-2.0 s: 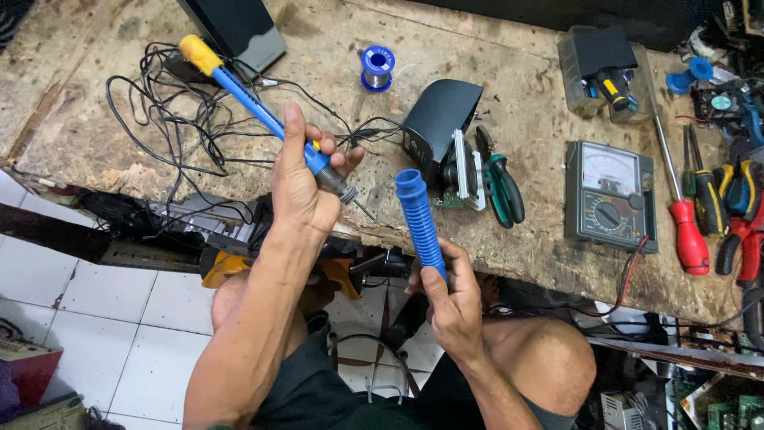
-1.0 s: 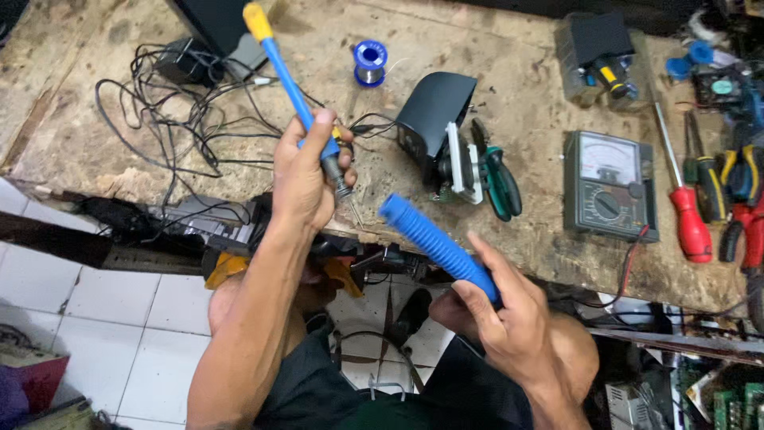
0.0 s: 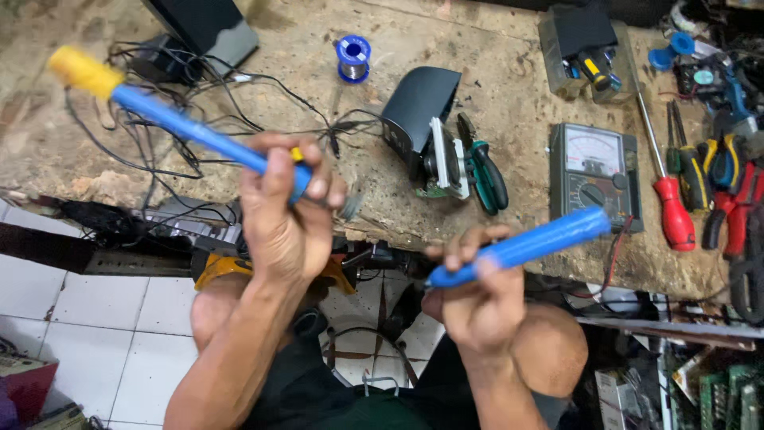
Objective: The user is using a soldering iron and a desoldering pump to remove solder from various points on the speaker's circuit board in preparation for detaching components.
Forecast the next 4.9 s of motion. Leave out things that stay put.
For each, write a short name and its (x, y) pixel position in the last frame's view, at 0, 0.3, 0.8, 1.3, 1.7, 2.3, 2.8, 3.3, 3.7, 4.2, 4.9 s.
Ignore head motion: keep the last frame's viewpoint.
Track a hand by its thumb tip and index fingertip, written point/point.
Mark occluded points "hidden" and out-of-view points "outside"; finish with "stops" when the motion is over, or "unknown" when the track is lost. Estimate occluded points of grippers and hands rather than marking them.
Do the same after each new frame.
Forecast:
blue desoldering pump plunger with yellow cap: (215, 141) (186, 240) (205, 256) (200, 274) (209, 339) (282, 375) (377, 392) (383, 393) (392, 416) (399, 417) (200, 229)
blue ribbed desoldering pump barrel: (519, 247) (491, 230) (491, 224) (492, 220) (481, 217) (491, 232) (519, 247) (501, 239) (504, 241) (508, 247) (526, 290)
left hand: (285, 156)/(288, 152) (257, 234)/(277, 221) (271, 251)/(288, 240) (275, 265)/(290, 254) (293, 314)/(311, 293) (389, 345)/(399, 332) (457, 382)/(454, 356) (450, 377)/(449, 366) (440, 419)/(450, 396) (466, 429)/(466, 407) (302, 228)/(314, 230)
right hand: (474, 263)/(482, 240) (516, 208)/(484, 225) (520, 203)/(488, 221) (524, 199)/(492, 215) (516, 196)/(486, 211) (516, 217)/(492, 238) (548, 224)/(514, 240) (527, 220)/(500, 237) (542, 223)/(514, 243) (544, 238)/(509, 252) (494, 314)/(509, 287)

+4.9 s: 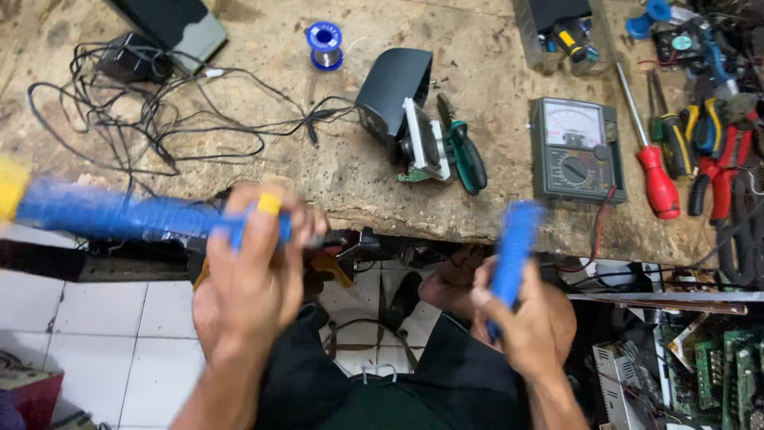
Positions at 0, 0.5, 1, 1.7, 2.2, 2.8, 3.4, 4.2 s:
blue desoldering pump plunger with yellow cap: (161, 219) (269, 100) (259, 103) (233, 98) (205, 102) (214, 111) (211, 116) (234, 123)
blue ribbed desoldering pump barrel: (510, 265) (424, 238) (420, 240) (393, 242) (381, 237) (386, 240) (393, 232) (391, 225)
left hand: (267, 212)/(283, 215) (294, 117)/(296, 119) (283, 120)/(297, 113) (268, 126)/(280, 119) (236, 125)/(261, 120) (242, 126)/(265, 121) (239, 131)/(261, 120) (264, 143)/(287, 127)
right hand: (479, 291)/(494, 264) (453, 271)/(434, 220) (451, 263)/(435, 223) (463, 264)/(435, 273) (401, 269)/(408, 232) (399, 271)/(410, 234) (405, 263)/(416, 228) (408, 257)/(417, 219)

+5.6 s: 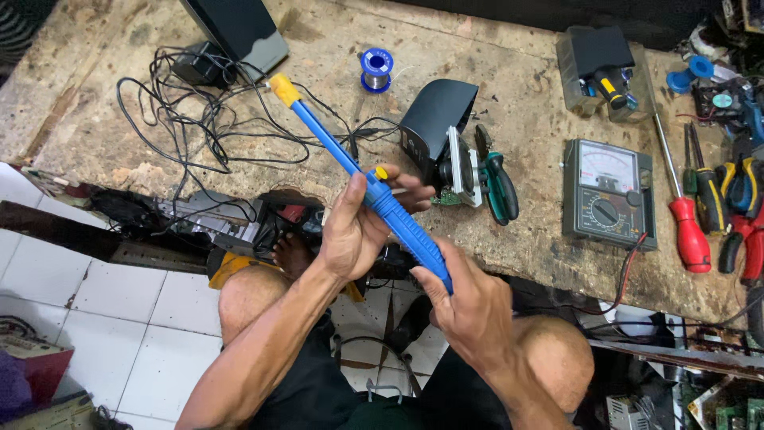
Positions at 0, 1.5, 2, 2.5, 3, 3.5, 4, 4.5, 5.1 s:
blue desoldering pump plunger with yellow cap: (327, 140) (503, 302) (440, 116) (430, 106) (418, 104) (448, 140) (403, 124) (395, 118) (413, 138)
blue ribbed desoldering pump barrel: (413, 239) (408, 279) (390, 231) (389, 227) (379, 228) (407, 237) (396, 242) (390, 243) (397, 250)
speaker driver with green circuit board: (457, 170) (457, 170) (463, 163) (479, 176) (485, 162) (491, 161) (460, 168) (447, 172) (461, 174)
black plastic speaker housing: (434, 122) (434, 122) (434, 122) (445, 128) (447, 126) (441, 121) (450, 119) (452, 113) (440, 125)
left hand: (357, 176)/(398, 173) (457, 297)/(484, 257) (444, 194)/(433, 172) (439, 180)/(416, 174) (421, 176)/(404, 169) (451, 206)/(429, 193) (427, 197)/(413, 185) (423, 195)/(410, 186) (437, 210)/(417, 195)
right hand: (416, 273)/(429, 240) (628, 317)/(559, 244) (471, 184)/(478, 167) (491, 191)/(490, 183) (495, 184)/(499, 167) (486, 194)/(501, 198) (443, 223)/(480, 134) (430, 225)/(465, 140) (458, 219)/(470, 155)

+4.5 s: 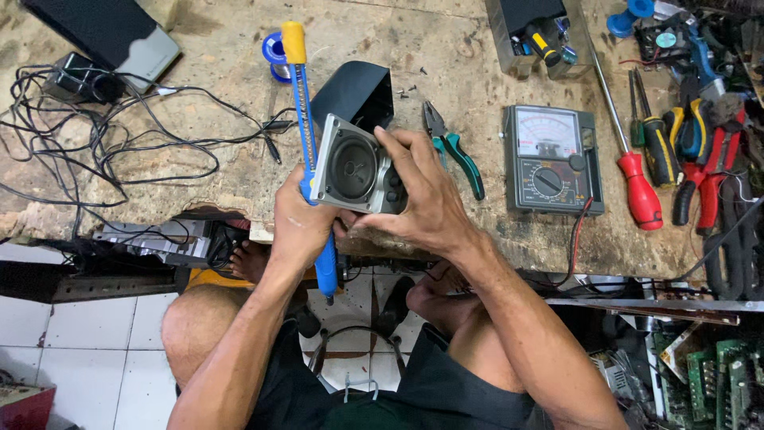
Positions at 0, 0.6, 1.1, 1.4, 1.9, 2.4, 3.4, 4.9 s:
blue desoldering pump plunger with yellow cap: (302, 110) (325, 130) (349, 135) (310, 127) (298, 112) (298, 111) (313, 121) (314, 119)
speaker driver with green circuit board: (356, 167) (378, 164) (380, 166) (405, 154) (405, 152) (399, 155) (369, 166) (375, 161)
black plastic speaker housing: (352, 98) (345, 114) (346, 115) (355, 117) (359, 111) (352, 109) stops
left hand: (349, 192)/(335, 183) (363, 206)/(343, 191) (371, 211)/(353, 198) (352, 196)/(336, 190) (348, 182)/(333, 174) (345, 186)/(328, 176) (346, 206)/(322, 163) (346, 200)/(321, 166)
right hand: (353, 226)/(374, 127) (389, 213)/(392, 140) (405, 205)/(402, 145) (414, 200)/(407, 170) (406, 201)/(402, 167) (389, 201)/(400, 161) (386, 217)/(399, 123) (639, 42)/(647, 22)

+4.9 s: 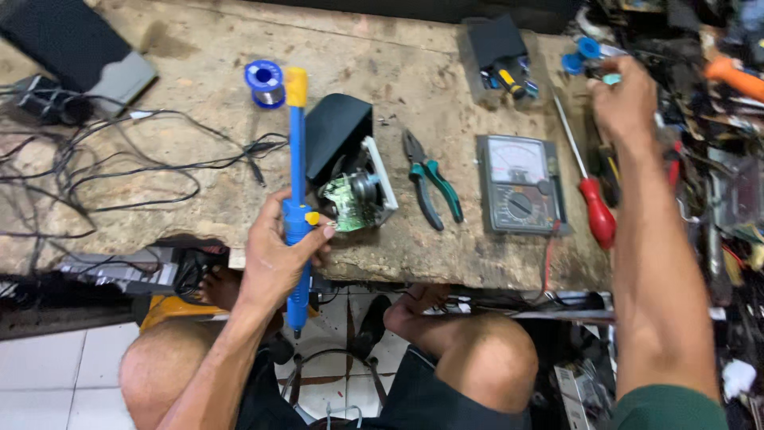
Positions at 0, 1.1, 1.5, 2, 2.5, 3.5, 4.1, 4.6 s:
blue desoldering pump plunger with yellow cap: (297, 149) (304, 157) (305, 153) (307, 152) (305, 160) (287, 157) stops
blue ribbed desoldering pump barrel: (298, 284) (298, 290) (299, 289) (295, 287) (287, 292) stops
empty light blue spool: (581, 56) (490, 217) (347, 258) (341, 259) (341, 255) (330, 227) stops
left hand: (329, 229)/(303, 195) (332, 233)/(307, 198) (326, 230)/(305, 197) (328, 229)/(306, 192) (330, 236)/(302, 193) (307, 231)/(284, 201) (307, 232)/(283, 202) (301, 229)/(285, 209)
right hand: (588, 83)/(593, 66) (502, 240)/(528, 207) (349, 280)/(352, 256) (329, 282)/(334, 252) (336, 277)/(334, 247) (376, 221)/(393, 230) (371, 226)/(390, 226) (383, 220)/(393, 222)

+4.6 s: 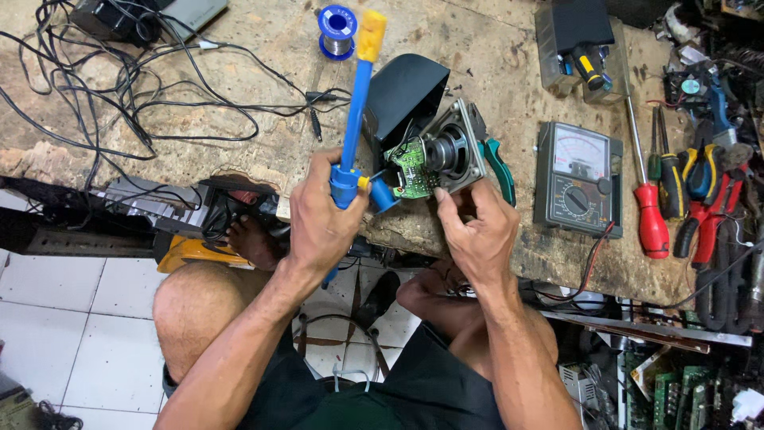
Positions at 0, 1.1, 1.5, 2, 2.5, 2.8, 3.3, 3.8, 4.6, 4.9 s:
blue desoldering pump plunger with yellow cap: (357, 107) (314, 97) (217, 91) (446, 270) (492, 353) (451, 389) outside (256, 60) (243, 48) (258, 23)
blue ribbed desoldering pump barrel: (334, 245) (328, 235) (290, 242) (361, 264) (364, 299) (358, 337) (333, 116) (401, 121) (388, 114) (397, 106)
orange-handled soldering iron: hidden hidden hidden hidden (568, 323) (465, 334) (519, 307) (475, 267) (471, 260) (471, 258)
left hand: (360, 185)/(350, 162) (357, 178)/(320, 138) (301, 214)/(285, 157) (402, 292)/(406, 242) (415, 323)/(446, 288) (433, 359)/(441, 341) (272, 111)/outside (393, 154)/(377, 59) (386, 145)/(374, 52) (391, 127)/(376, 39)
right hand: (445, 189)/(454, 194) (446, 202)/(468, 185) (740, 129)/(753, 122) unknown

